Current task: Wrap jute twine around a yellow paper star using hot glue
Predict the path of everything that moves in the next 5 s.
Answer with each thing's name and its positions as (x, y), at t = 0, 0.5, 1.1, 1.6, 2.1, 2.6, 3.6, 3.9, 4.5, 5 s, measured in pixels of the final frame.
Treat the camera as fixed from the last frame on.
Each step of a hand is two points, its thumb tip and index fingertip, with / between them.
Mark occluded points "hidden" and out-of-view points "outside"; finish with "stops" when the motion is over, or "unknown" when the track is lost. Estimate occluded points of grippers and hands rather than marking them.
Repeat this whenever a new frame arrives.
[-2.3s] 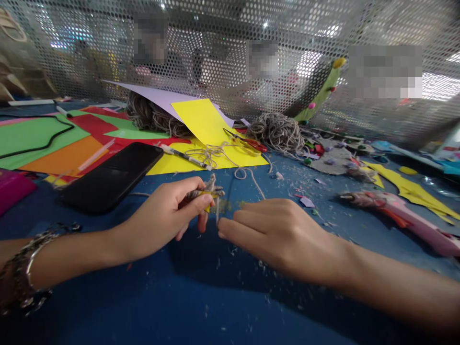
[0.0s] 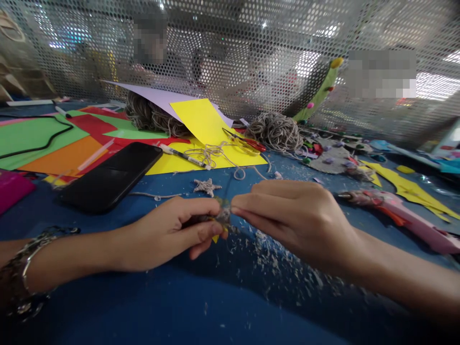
twine-wrapped yellow paper star: (219, 221) (215, 207) (217, 211) (222, 220) (214, 200) (226, 220) (222, 213) (228, 221) (218, 204) (227, 221)
jute twine strand: (257, 172) (261, 179) (260, 178) (257, 176) (256, 181) (256, 175) (254, 175) (250, 175) (249, 178) (245, 185)
left hand: (220, 224)/(218, 241) (220, 207)/(208, 221) (226, 216)/(211, 229) (229, 224)/(219, 239) (222, 200)/(211, 212) (232, 220)/(222, 236) (229, 215)/(216, 241) (230, 219)/(224, 244) (219, 205)/(207, 234) (230, 226)/(214, 255)
right hand: (241, 211)/(242, 219) (240, 224)/(237, 233) (249, 217)/(251, 235) (239, 204)/(239, 211) (235, 225)/(234, 230) (244, 210)/(245, 214) (244, 219)/(243, 228) (239, 205)/(240, 214) (233, 219)/(228, 224) (249, 223)/(245, 231)

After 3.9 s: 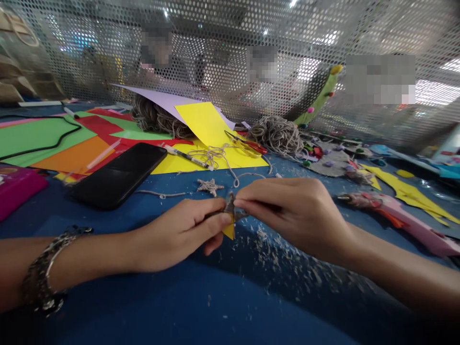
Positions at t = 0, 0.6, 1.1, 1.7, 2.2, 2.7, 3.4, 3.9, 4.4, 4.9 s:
twine-wrapped yellow paper star: (230, 217) (221, 201) (228, 217) (223, 201) (229, 215) (227, 208) (230, 217) (231, 215) (221, 233) (219, 227)
jute twine strand: (250, 174) (249, 178) (245, 184) (244, 181) (246, 179) (238, 183) (247, 179) (238, 181) (240, 185) (236, 182)
left hand: (231, 215)/(225, 238) (221, 202)/(210, 229) (231, 222)/(216, 248) (225, 200)/(218, 223) (230, 220)/(216, 248) (227, 209)/(218, 239) (229, 221)/(219, 246) (226, 218)/(222, 229) (214, 242)/(217, 243) (214, 244)/(226, 245)
right hand: (240, 201)/(240, 210) (234, 215)/(230, 221) (249, 217)/(245, 226) (233, 215)/(235, 223) (250, 212)/(246, 219) (237, 211)/(235, 219) (247, 220)/(245, 227) (237, 208)/(235, 218) (228, 230)/(227, 235) (225, 223)/(224, 226)

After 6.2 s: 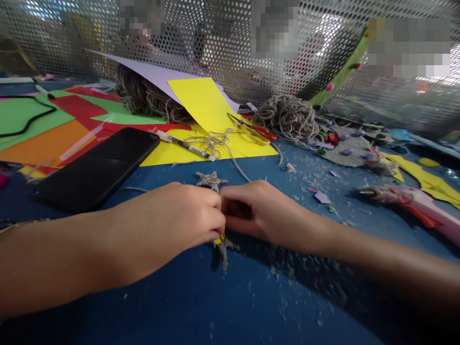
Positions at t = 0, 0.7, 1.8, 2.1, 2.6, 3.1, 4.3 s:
jute twine strand: (240, 171) (236, 164) (232, 183) (237, 185) (248, 197) stops
pink hot glue gun: (421, 208) (421, 208) (421, 208) (421, 208) (402, 189) (379, 166) (270, 185)
left hand: (213, 229)/(215, 242) (212, 228)/(212, 238) (219, 234)/(217, 247) (221, 235)/(219, 248) (224, 237)/(217, 248) (218, 235)/(214, 244) (215, 235)/(216, 244)
right hand: (222, 222)/(234, 222) (234, 206)/(228, 205) (245, 261)/(235, 263) (262, 242)/(244, 241) unknown

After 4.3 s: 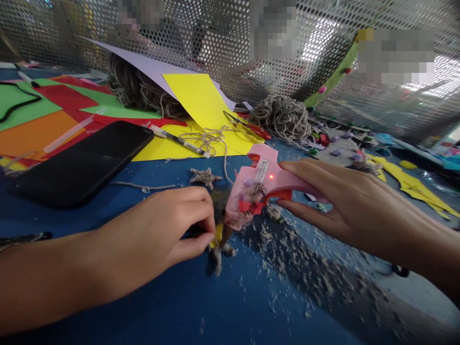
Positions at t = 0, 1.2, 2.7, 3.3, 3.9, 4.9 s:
jute twine strand: (226, 174) (226, 174) (225, 172) (229, 178) (236, 180) (240, 180)
pink hot glue gun: (264, 181) (346, 153) (367, 190) stops
left hand: (208, 230)/(209, 239) (209, 231)/(205, 239) (208, 235)/(213, 245) (202, 257)/(219, 264) (191, 263)/(217, 265) (193, 309)/(228, 267)
right hand: (281, 199)/(278, 174) (343, 176)/(359, 173) (221, 223)/(220, 229) (229, 220)/(226, 228) (233, 228)/(224, 239) (245, 230)/(230, 245)

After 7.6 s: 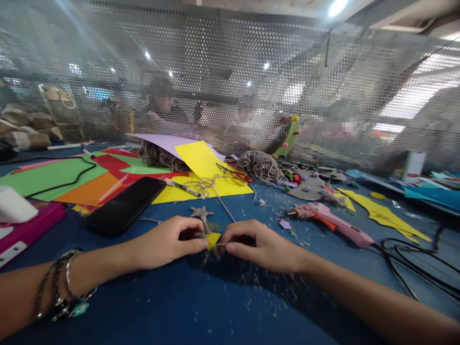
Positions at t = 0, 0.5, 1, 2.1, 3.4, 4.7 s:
twine-wrapped yellow paper star: (211, 241) (209, 239) (209, 242) (209, 249) (207, 240) (195, 238)
left hand: (211, 241)/(207, 246) (210, 236)/(209, 247) (210, 237)/(208, 248) (209, 242)/(207, 252) (208, 232)/(201, 253) (195, 223)/(186, 244)
right hand: (223, 247)/(220, 255) (222, 240)/(224, 248) (221, 247)/(231, 254) (223, 252)/(233, 258) (319, 232)/(336, 242) (241, 181)/(244, 177)

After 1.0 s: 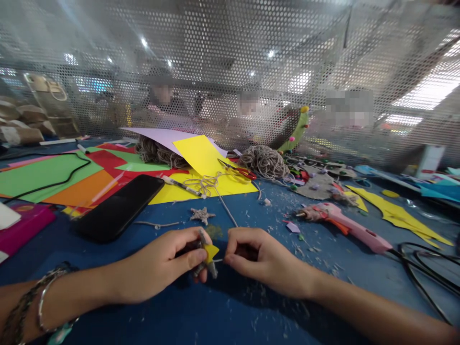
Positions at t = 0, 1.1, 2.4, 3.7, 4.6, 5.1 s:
twine-wrapped yellow paper star: (209, 254) (209, 264) (207, 251) (193, 249) (204, 193) (205, 198)
jute twine strand: (228, 212) (228, 217) (230, 226) stops
red and yellow scissors: (238, 172) (238, 172) (238, 172) (245, 172) (277, 251) (276, 258)
left hand: (211, 249)/(208, 261) (209, 256)/(207, 267) (208, 242)/(200, 265) (194, 232)/(184, 255) (200, 183)/(198, 200) (201, 191)/(202, 206)
right hand: (224, 258)/(235, 266) (226, 265)/(237, 271) (333, 240)/(353, 251) (244, 179)/(247, 175) (286, 285)/(270, 271) (299, 296)/(265, 264)

